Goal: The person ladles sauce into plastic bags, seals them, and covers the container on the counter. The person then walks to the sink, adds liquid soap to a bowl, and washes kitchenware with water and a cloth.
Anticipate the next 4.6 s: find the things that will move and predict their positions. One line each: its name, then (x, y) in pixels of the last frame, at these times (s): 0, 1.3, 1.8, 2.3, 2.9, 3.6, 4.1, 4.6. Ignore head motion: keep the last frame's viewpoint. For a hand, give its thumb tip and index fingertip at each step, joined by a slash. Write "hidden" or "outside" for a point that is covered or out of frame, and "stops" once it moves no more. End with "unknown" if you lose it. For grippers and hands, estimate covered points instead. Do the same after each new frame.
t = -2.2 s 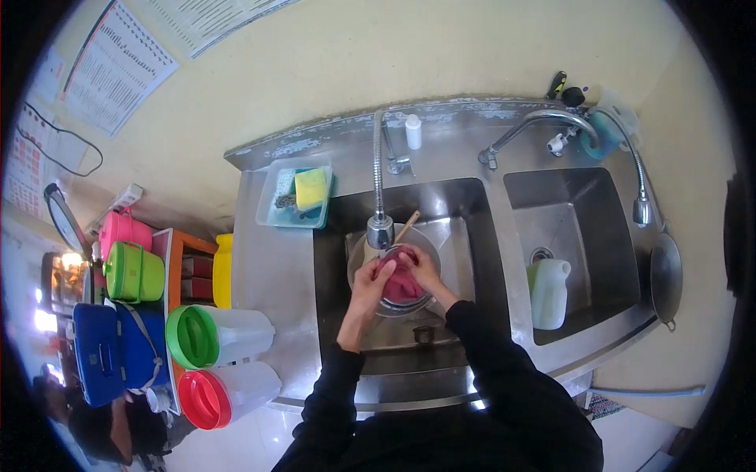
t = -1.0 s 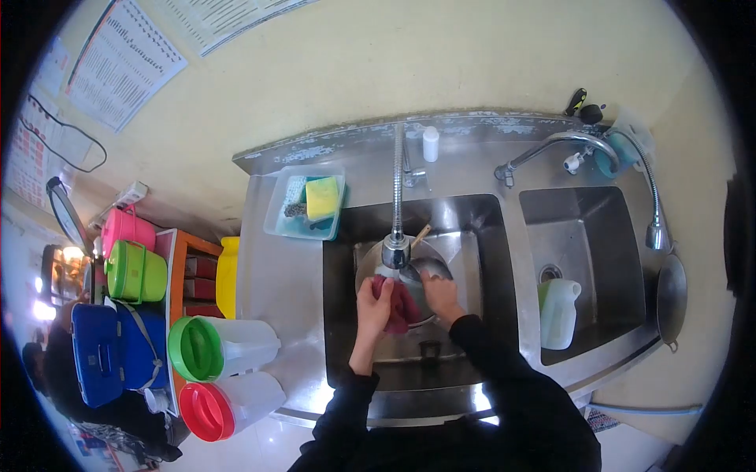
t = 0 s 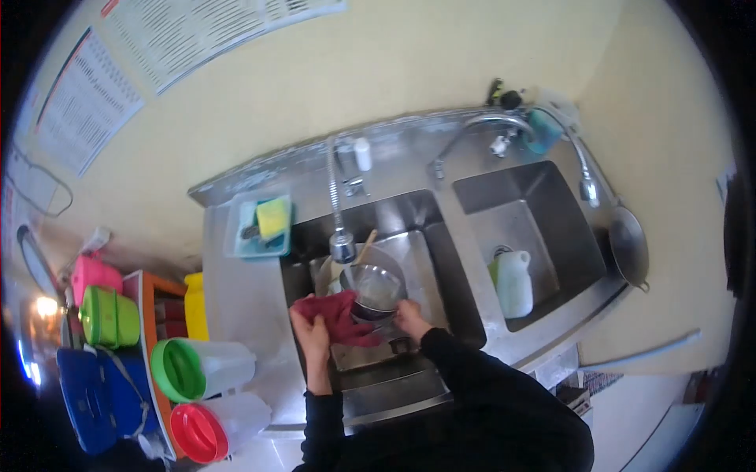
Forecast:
red cloth: (337, 319) (368, 336) (356, 335) (344, 334) (355, 345) (348, 316) (369, 294) (359, 286)
small steel bowl: (373, 290) (363, 294) (364, 292) (365, 297) (363, 299) (372, 290) (428, 278) (402, 169)
left hand: (320, 314)/(308, 298) (344, 313)/(329, 292) (341, 307)/(330, 286) (336, 299)/(330, 279) (335, 308)/(329, 290) (336, 297)/(339, 294) (350, 279)/(356, 276) (356, 289)/(345, 270)
right hand: (397, 304)/(398, 304) (365, 309)/(369, 297) (361, 305)/(363, 295) (381, 323)/(374, 314) (387, 300)/(369, 293) (391, 310)/(387, 296) (451, 272)/(448, 259) (402, 205)/(396, 197)

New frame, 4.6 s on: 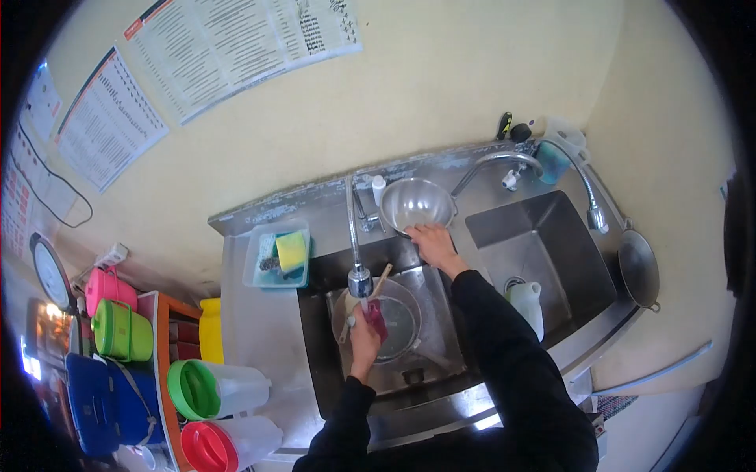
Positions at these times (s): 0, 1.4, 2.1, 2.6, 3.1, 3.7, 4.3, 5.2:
red cloth: (374, 319) (418, 341) (423, 311) (431, 327) (405, 325) (402, 326) (383, 275) (382, 318)
jug of green liquid soap: (527, 308) (534, 293) (481, 257) (459, 270) (451, 275) (445, 273) (439, 259) (525, 296)
left hand: (371, 321)/(361, 303) (432, 303)/(440, 300) (439, 259)/(455, 259) (426, 270)/(444, 266) (420, 275)/(439, 272) (418, 272)/(438, 270) (408, 239)/(425, 245) (364, 318)/(355, 307)
right hand: (417, 242)/(411, 234) (555, 287)/(557, 264) (489, 204)/(478, 184) (453, 187)/(453, 184) (451, 184)/(454, 182) (453, 181)/(457, 176) (513, 201)/(520, 182) (543, 287)/(541, 290)

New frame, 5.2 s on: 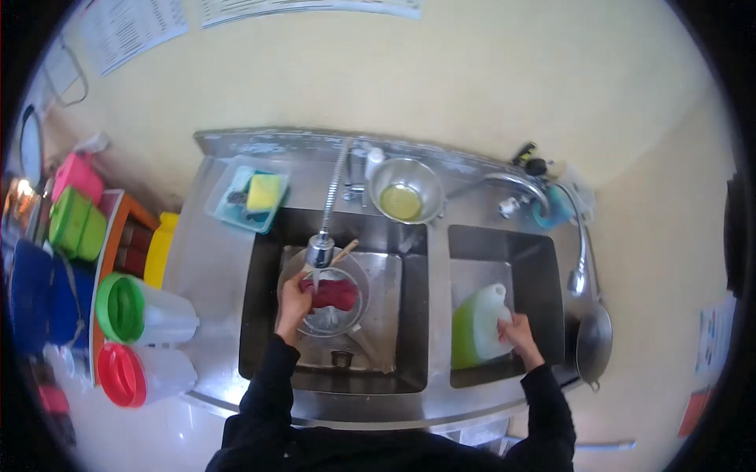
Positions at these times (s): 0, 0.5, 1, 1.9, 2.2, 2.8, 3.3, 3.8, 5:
red cloth: (331, 294) (322, 306) (323, 310) (338, 308) (348, 311) (338, 309) (338, 315) (330, 312) (345, 285)
jug of green liquid soap: (481, 327) (473, 341) (472, 345) (495, 344) stops
flexible chrome faucet with spray head: (323, 240) (323, 240) (323, 240) (387, 173) (408, 163) (405, 169) (414, 168) (415, 162) (419, 171)
left hand: (313, 287)/(308, 272) (311, 282)/(309, 286) (322, 272)/(320, 278) (341, 293)/(337, 294) (341, 290)/(337, 293) (326, 290)/(325, 290) (324, 295)/(333, 297) (316, 293)/(327, 296) (339, 282)/(327, 267)
right hand: (500, 324)/(498, 326) (479, 350)/(477, 351) (483, 342)/(496, 338) (395, 184)/(393, 173) (406, 168)/(419, 160) (396, 158)/(410, 182) (399, 156)/(419, 175) (405, 163)/(417, 167) (350, 283)/(346, 275)

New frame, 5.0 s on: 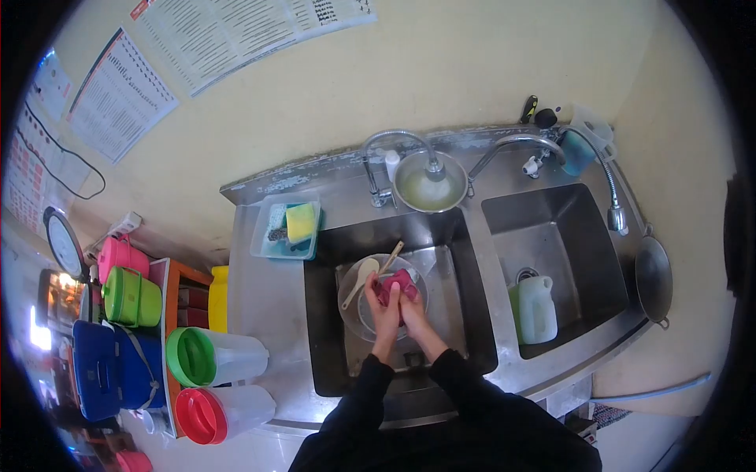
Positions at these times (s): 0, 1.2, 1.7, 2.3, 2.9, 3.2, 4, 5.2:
red cloth: (396, 286) (382, 318) (398, 328) (483, 182) (432, 173) (425, 185) (428, 160) (416, 182)
flexible chrome faucet with spray head: (432, 159) (432, 159) (432, 159) (433, 157) (397, 214) (356, 226) (365, 232) (369, 231)
left hand: (388, 284)/(375, 274) (372, 312)/(384, 307) (391, 323)/(398, 329) (443, 169)/(445, 156) (402, 222)/(414, 208) (365, 241)/(376, 231) (373, 255)/(380, 244) (379, 255)/(382, 244)
right hand: (399, 283)/(395, 276) (380, 310)/(380, 306) (403, 320)/(400, 325) (496, 168)/(497, 159) (436, 164)/(438, 144) (432, 196)/(431, 184) (437, 138)/(427, 130) (417, 184)/(419, 177)

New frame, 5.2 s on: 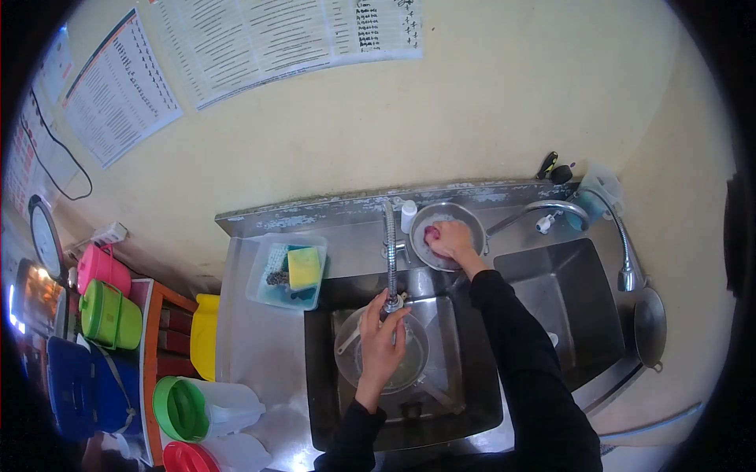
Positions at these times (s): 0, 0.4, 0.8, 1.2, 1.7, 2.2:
red cloth: (433, 236) (472, 241) (442, 242) (448, 216) (443, 251) (444, 239)
right hand: (434, 239)/(436, 231) (435, 242)/(437, 241) (445, 230)/(445, 229) (468, 185)/(466, 178) (438, 249)/(438, 236) (454, 227)/(447, 219)

